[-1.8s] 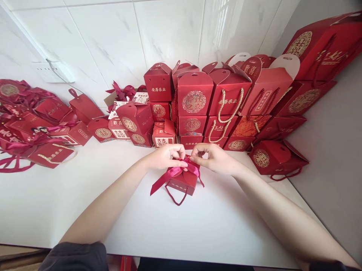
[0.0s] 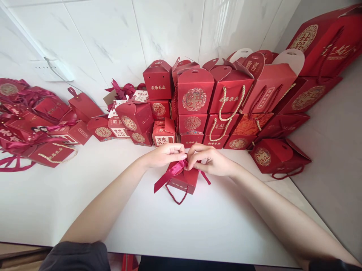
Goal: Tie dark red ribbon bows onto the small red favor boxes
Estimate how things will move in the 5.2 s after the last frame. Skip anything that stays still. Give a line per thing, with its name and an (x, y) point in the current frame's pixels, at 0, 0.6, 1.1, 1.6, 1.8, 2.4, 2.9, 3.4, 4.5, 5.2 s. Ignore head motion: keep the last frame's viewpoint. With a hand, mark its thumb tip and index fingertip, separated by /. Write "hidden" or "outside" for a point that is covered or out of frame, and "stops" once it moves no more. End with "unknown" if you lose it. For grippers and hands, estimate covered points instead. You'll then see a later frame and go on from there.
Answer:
left hand: (187, 156)/(180, 159) (186, 159)/(184, 160) (182, 167)/(182, 162) (179, 172)/(165, 169) (178, 171)/(165, 171) (166, 178)/(164, 178) (184, 166)/(184, 167) (185, 165)/(184, 165) (189, 168)/(188, 167) (190, 167)/(184, 159)
right hand: (191, 167)/(188, 172) (190, 172)/(189, 160) (190, 153)/(190, 155) (198, 166)/(204, 165) (194, 163)/(199, 160) (196, 161)/(198, 160) (197, 161)/(197, 161) (201, 164)/(201, 161) (188, 168)/(182, 170) (188, 158)/(190, 162)

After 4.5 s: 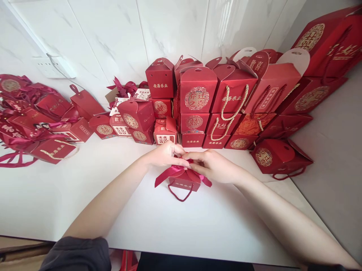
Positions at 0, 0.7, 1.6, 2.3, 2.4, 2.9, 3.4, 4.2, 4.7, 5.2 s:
dark red satin ribbon: (184, 167) (186, 164) (189, 161) (187, 166) (188, 166) (190, 164) (188, 169) (192, 164) stops
left hand: (190, 167)/(189, 166) (191, 165)/(185, 158) (186, 172)/(188, 155) (181, 166)/(165, 172) (182, 166)/(169, 173) (184, 159)/(169, 164) (170, 175)/(167, 179) (190, 165)/(190, 169) (189, 171)/(190, 168) (190, 172)/(188, 169)
right hand: (190, 166)/(183, 168) (189, 157)/(191, 161) (196, 153)/(198, 159) (202, 166)/(210, 170) (205, 163)/(210, 167) (205, 156)/(205, 158) (203, 161)/(202, 163) (201, 160)/(201, 164) (205, 159)/(210, 166) (205, 170)/(207, 177)

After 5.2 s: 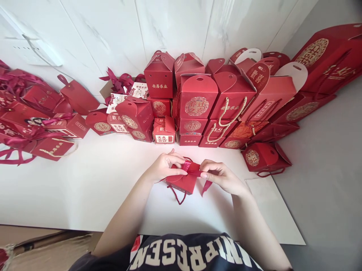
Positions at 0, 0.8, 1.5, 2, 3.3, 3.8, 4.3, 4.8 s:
dark red satin ribbon: (189, 169) (186, 170) (188, 169) (188, 170) (181, 169) (186, 171) (189, 174) (186, 171)
left hand: (188, 174)/(186, 171) (186, 173)/(190, 169) (186, 170)/(181, 166) (184, 168)/(179, 169) (187, 177)/(182, 169) (183, 173)/(186, 172) (182, 168)/(186, 172) (183, 169)/(184, 167)
right hand: (201, 175)/(203, 180) (187, 174)/(182, 169) (192, 164)/(190, 166) (195, 163)/(193, 167) (193, 173)/(186, 176) (190, 173)/(187, 170) (194, 167)/(191, 170) (189, 171)/(187, 169)

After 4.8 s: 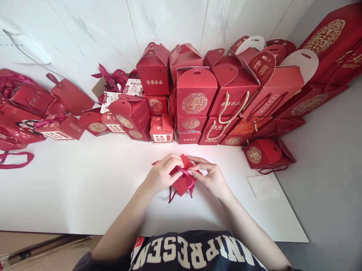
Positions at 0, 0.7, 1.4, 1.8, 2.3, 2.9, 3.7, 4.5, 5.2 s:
dark red satin ribbon: (186, 172) (186, 175) (183, 174) (181, 168) (180, 169) (182, 169) (183, 169) (177, 171) (179, 173)
left hand: (182, 170)/(183, 169) (181, 169)/(176, 182) (172, 173)/(165, 179) (168, 167)/(169, 164) (166, 169)/(174, 167) (167, 166)/(174, 166) (172, 168)/(169, 175) (173, 165)/(162, 172) (173, 169)/(167, 178)
right hand: (189, 172)/(186, 170) (190, 174)/(187, 174) (200, 169)/(200, 173) (199, 167)/(198, 166) (196, 167)/(191, 164) (193, 165)/(192, 167) (193, 162)/(191, 163) (198, 182)/(205, 195) (209, 167)/(202, 168)

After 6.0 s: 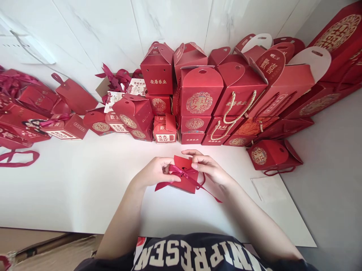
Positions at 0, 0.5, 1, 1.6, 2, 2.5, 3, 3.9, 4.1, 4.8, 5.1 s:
small red favor box with cord handles: (184, 175) (185, 174) (186, 173) (187, 172) (184, 172) (192, 171) stops
dark red satin ribbon: (181, 172) (182, 172) (185, 171) (185, 170) (183, 170) (189, 169) (189, 166) (190, 168) stops
left hand: (182, 180)/(176, 175) (182, 182)/(179, 173) (182, 182)/(174, 173) (180, 163)/(167, 170) (179, 159)/(165, 166) (185, 161)/(171, 171) (181, 156)/(173, 168) (189, 174)/(180, 170) (188, 174)/(182, 170) (180, 178)/(170, 179) (181, 183)/(168, 185)
right hand: (192, 165)/(196, 173) (194, 162)/(197, 171) (196, 162)/(200, 171) (202, 173)/(207, 181) (199, 183)/(201, 172) (204, 167)/(212, 180) (207, 166)/(214, 178) (199, 157)/(202, 169) (199, 158)/(203, 169) (202, 158)/(206, 171) (200, 159)/(202, 170)

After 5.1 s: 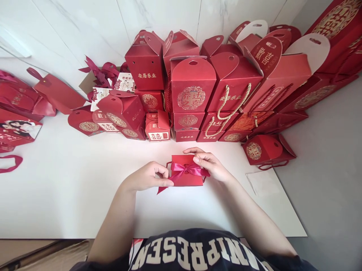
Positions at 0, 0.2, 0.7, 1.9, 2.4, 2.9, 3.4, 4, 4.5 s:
left hand: (174, 184)/(161, 187) (174, 187)/(161, 188) (169, 165)/(171, 158) (183, 168)/(167, 171) (181, 164)/(168, 171) (184, 165)/(167, 170) (188, 184)/(175, 173) (188, 188)/(178, 179) (186, 188)/(179, 177)
right hand: (194, 158)/(196, 170) (193, 157)/(193, 168) (201, 154)/(196, 153) (200, 194)/(198, 197) (203, 156)/(202, 154) (198, 203)/(196, 209) (193, 212)/(190, 210) (194, 165)/(197, 173) (197, 168)/(203, 177)

